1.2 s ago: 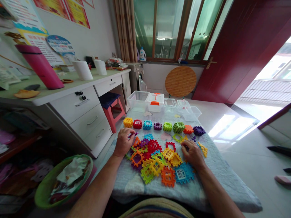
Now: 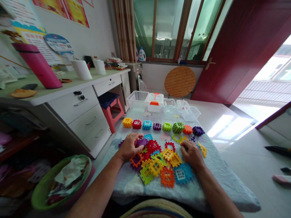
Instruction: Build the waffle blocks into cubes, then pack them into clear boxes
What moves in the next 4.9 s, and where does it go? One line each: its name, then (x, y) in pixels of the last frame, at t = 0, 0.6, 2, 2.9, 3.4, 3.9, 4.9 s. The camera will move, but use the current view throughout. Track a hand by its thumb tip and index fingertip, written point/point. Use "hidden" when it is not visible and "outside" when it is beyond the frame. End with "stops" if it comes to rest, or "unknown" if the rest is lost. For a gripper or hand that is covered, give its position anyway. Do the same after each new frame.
solid purple waffle tile: (141, 143) (142, 143) (144, 141) (145, 143) (145, 139) (144, 139) (147, 138)
left hand: (142, 146)/(143, 138) (144, 147)/(144, 139) (146, 149)/(146, 135) (146, 150)/(146, 136) (145, 144)/(144, 132) (142, 140)/(142, 132) (142, 140)/(142, 132)
right hand: (183, 148)/(181, 148) (183, 148)/(180, 147) (154, 147)/(149, 132) (149, 149)/(144, 138) (150, 146)/(145, 135) (147, 145)/(142, 134) (150, 143)/(147, 134)

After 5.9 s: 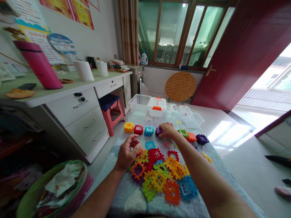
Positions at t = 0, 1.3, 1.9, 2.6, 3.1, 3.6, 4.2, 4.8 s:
red window waffle tile: (156, 155) (153, 156) (168, 153) (169, 152) (168, 153) (173, 150) (168, 149) (170, 149)
yellow waffle tile: (159, 181) (159, 181) (161, 176) (156, 170) stops
lime green waffle tile: (150, 190) (150, 190) (147, 179) (143, 169) stops
left hand: (139, 144)/(138, 137) (145, 150)/(143, 142) (154, 180)/(157, 158) (144, 150)/(151, 142) (151, 148)/(153, 146) (172, 150)/(172, 149) (167, 157)/(170, 148) (169, 158)/(169, 153)
right hand: (159, 136)/(160, 130) (158, 150)/(153, 145) (170, 154)/(167, 148) (171, 155)/(170, 143) (181, 154)/(178, 150) (185, 153)/(182, 151) stops

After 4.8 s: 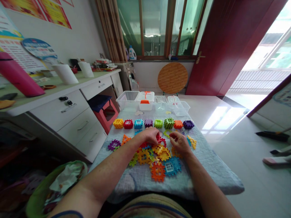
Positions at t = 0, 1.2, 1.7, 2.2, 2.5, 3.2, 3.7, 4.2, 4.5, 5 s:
red window waffle tile: (157, 137) (129, 122) stops
red frame waffle tile: (162, 142) (162, 142) (162, 142) (162, 142) (161, 141) (163, 136) (159, 142) (159, 137) stops
left hand: (156, 145)/(157, 141) (125, 127)/(130, 121) (127, 127)/(132, 118) (146, 144)/(148, 139) (144, 142)/(148, 137) (148, 140)/(150, 137) (145, 145)/(151, 138) (145, 144)/(150, 139) (148, 143)/(150, 138) (152, 142)/(154, 134)
right hand: (171, 138)/(169, 137) (172, 138)/(170, 138) (172, 138)/(170, 138) (170, 139)/(168, 139) (163, 143)/(162, 138) (167, 137)/(167, 138) (167, 142)/(164, 142) (168, 142)/(163, 140) (169, 141)/(165, 140) (173, 138)/(171, 138)

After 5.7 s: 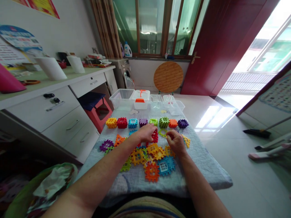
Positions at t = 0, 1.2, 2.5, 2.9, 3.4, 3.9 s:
red frame waffle tile: (155, 135) (122, 117) (122, 121) stops
orange window waffle tile: (152, 172) (152, 172) (152, 172) (152, 172) (152, 172) (153, 156)
blue window waffle tile: (163, 167) (163, 167) (163, 167) (163, 167) (163, 165) (164, 155)
left hand: (152, 139)/(155, 133) (122, 122)/(125, 115) (123, 124)/(127, 113) (131, 169)/(135, 148) (139, 164)/(139, 145) (152, 163)/(156, 150)
right hand: (168, 137)/(167, 137) (168, 137)/(166, 137) (168, 137)/(166, 137) (167, 137)/(166, 138) (159, 170)/(158, 147) (162, 162)/(160, 146)

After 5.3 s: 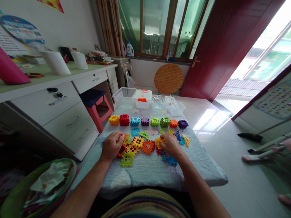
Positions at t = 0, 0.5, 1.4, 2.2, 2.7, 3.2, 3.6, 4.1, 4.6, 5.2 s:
yellow waffle tile: (137, 143) (137, 143) (137, 143) (137, 143) (145, 142) (149, 145) (149, 144) (149, 144) (126, 125) (114, 118)
left hand: (123, 136)/(124, 136) (122, 135)/(122, 136) (120, 135)/(121, 135) (120, 136)/(121, 136) (134, 141)/(136, 134) (148, 153)/(152, 138) (147, 150)/(150, 141) (148, 150)/(150, 141) (125, 132)/(129, 123) (110, 121)/(113, 115)
right hand: (161, 142)/(160, 141) (173, 138)/(173, 135) (174, 142)/(175, 135) (173, 144)/(173, 133) (147, 149)/(145, 135) (168, 139)/(167, 130) (179, 139)/(176, 137) stops

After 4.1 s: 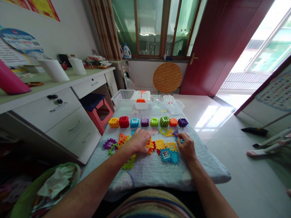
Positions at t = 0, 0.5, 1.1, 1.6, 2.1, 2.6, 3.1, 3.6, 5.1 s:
yellow waffle tile: (149, 144) (125, 127) (113, 120) (114, 120) (115, 121) (115, 121) (115, 120) (115, 120) (112, 120)
left hand: (148, 150)/(149, 142) (124, 134)/(128, 125) (109, 124)/(113, 118) (111, 124)/(116, 118) (111, 127)/(117, 118) (112, 128)/(116, 121) (113, 128)/(116, 121) (113, 129)/(118, 120) (122, 138)/(123, 140)
right hand: (179, 138)/(176, 137) (179, 139)/(177, 137) (178, 139)/(177, 137) (178, 139)/(177, 137) (178, 139)/(177, 137) (178, 139)/(177, 137) (178, 138)/(177, 137) (178, 139)/(177, 137) (174, 142)/(173, 140)

